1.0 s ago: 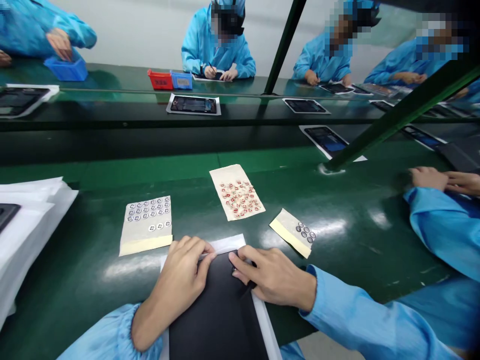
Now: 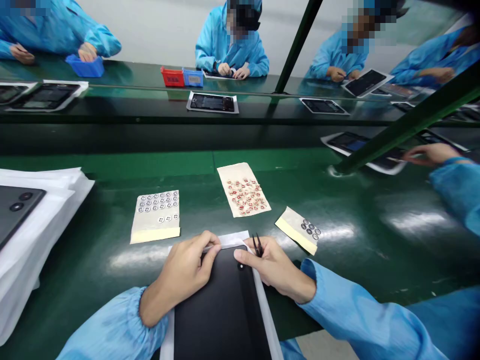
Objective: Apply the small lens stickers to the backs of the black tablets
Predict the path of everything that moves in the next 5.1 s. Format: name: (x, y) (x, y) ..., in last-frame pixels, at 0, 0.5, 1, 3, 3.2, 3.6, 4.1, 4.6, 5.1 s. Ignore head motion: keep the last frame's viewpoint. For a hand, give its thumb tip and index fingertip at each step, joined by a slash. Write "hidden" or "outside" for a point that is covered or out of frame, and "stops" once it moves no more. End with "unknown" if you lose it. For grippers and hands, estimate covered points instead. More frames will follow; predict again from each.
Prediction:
black tweezers: (257, 246) (256, 252) (256, 244) (252, 260) (245, 260) (249, 266) (248, 256) stops
black tablet on white foam sheet: (221, 308) (220, 311) (219, 311) outside (33, 198) stops
left hand: (217, 247)/(217, 250) (216, 246)/(217, 250) (215, 245)/(216, 248) outside (111, 270)/(122, 240) (229, 272)/(234, 263) (235, 257)/(235, 262) (234, 252)/(238, 252) (235, 254)/(241, 252)
right hand: (234, 254)/(245, 264) (232, 269)/(237, 261) (231, 254)/(241, 262) (252, 260)/(243, 253) (252, 266)/(243, 260) (255, 269)/(255, 267) (251, 257)/(256, 258) (256, 257)/(254, 253) (257, 259)/(255, 256)

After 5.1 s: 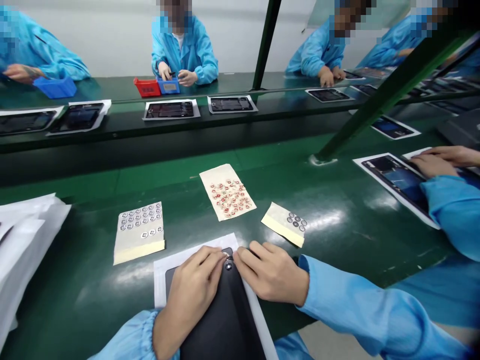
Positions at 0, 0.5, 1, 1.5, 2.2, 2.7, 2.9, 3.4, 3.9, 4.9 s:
black tweezers: (232, 258) (232, 258) (277, 246) (284, 253) (329, 209) (235, 290) (237, 295) (173, 265) (170, 267) (235, 260)
small sheet of black ring stickers: (285, 223) (285, 223) (283, 220) (282, 221) (287, 234) (278, 232) stops
left hand: (221, 261)/(227, 257) (222, 260)/(226, 257) (229, 192)/(227, 195) (268, 210)/(267, 228) (285, 245)/(288, 219) (193, 243)/(195, 240) (173, 244)/(176, 240) (116, 244)/(124, 251) (150, 249)/(159, 242) (167, 256)/(166, 254)
right hand: (241, 263)/(239, 259) (239, 270)/(237, 259) (295, 243)/(286, 235) (297, 246)/(286, 235) (311, 203)/(306, 207) (242, 273)/(231, 272) (235, 279)/(228, 269) (178, 264)/(177, 260) (175, 258)/(170, 260) (231, 258)/(237, 262)

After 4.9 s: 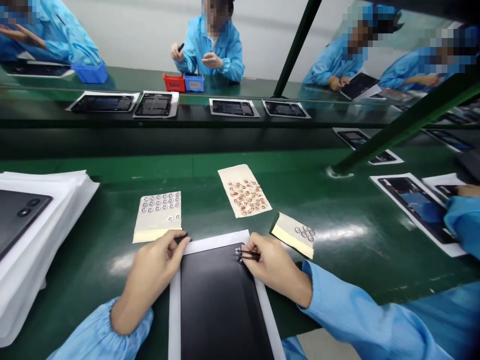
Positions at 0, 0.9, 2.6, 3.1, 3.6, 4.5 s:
black tweezers: (250, 255) (249, 279) hidden hidden hidden (265, 239)
black tablet on white foam sheet: (222, 305) (222, 305) (227, 284) (212, 278) (226, 302) (222, 303)
left hand: (187, 241)/(183, 240) (194, 247)/(198, 240) (221, 254)/(220, 250) (224, 255)/(223, 245) (220, 254)/(221, 250) (218, 246)/(220, 245)
right hand: (246, 253)/(252, 257) (255, 264)/(240, 254) unknown

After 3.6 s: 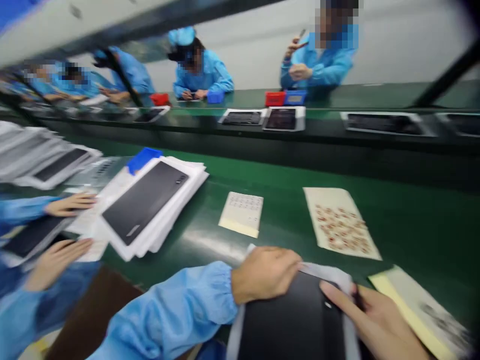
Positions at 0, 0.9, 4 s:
black tweezers: hidden (374, 285) (444, 283)
small sheet of black ring stickers: (420, 310) (420, 310) (428, 249)

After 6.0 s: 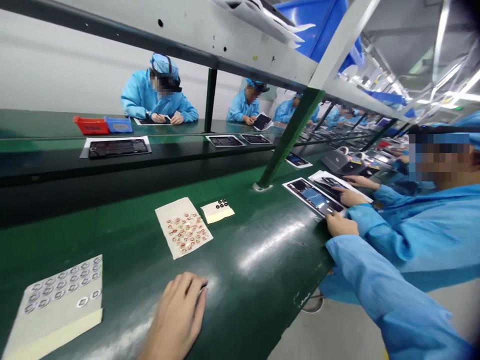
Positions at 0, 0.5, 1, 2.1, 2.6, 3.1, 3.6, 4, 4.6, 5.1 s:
black tweezers: (299, 233) (319, 238) hidden (291, 306) (217, 309) (200, 306) (195, 292) (197, 291) (201, 280) (195, 292)
black tablet on white foam sheet: (315, 198) (312, 214) (310, 211) (230, 343) outside outside stops
left hand: (204, 292)/(207, 287) (265, 269)/(269, 271) (273, 265)/(274, 260) outside/(200, 341) unknown
right hand: (332, 221)/(329, 223) (310, 238)/(311, 236) (319, 231)/(321, 233) (271, 313)/(261, 280) (224, 305)/(217, 308) (203, 302)/(205, 302) (199, 293)/(204, 291) (203, 292)/(204, 287) (207, 283)/(205, 277) (205, 294)/(201, 285)

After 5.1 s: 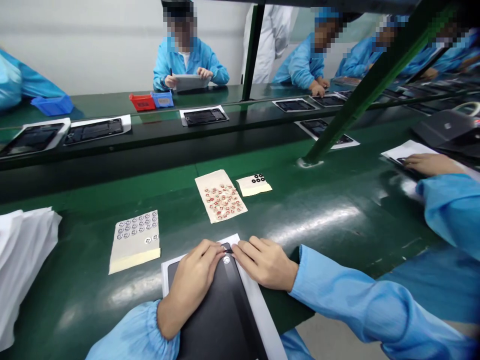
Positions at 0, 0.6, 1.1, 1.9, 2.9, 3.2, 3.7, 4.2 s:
black tweezers: (229, 251) (257, 196) (272, 230) (304, 200) (230, 289) (210, 283) (159, 268) (162, 236)
sheet of silver lens stickers: (135, 241) (135, 241) (135, 241) (135, 241) (135, 242) (132, 244) (140, 235) (131, 251)
small sheet of black ring stickers: (254, 184) (252, 184) (265, 205) (271, 225) (267, 228) stops
left hand: (221, 254)/(223, 251) (210, 191)/(209, 192) (240, 199)/(240, 211) (267, 233)/(272, 218) (115, 254)/(113, 244) (124, 259)/(128, 264) (138, 258)/(154, 264) (148, 258)/(159, 256)
right hand: (238, 255)/(234, 247) (268, 196)/(262, 193) (276, 223)/(273, 221) (290, 199)/(288, 207) (234, 270)/(225, 265) (213, 265)/(213, 267) (162, 261)/(164, 258) (157, 241)/(162, 245)

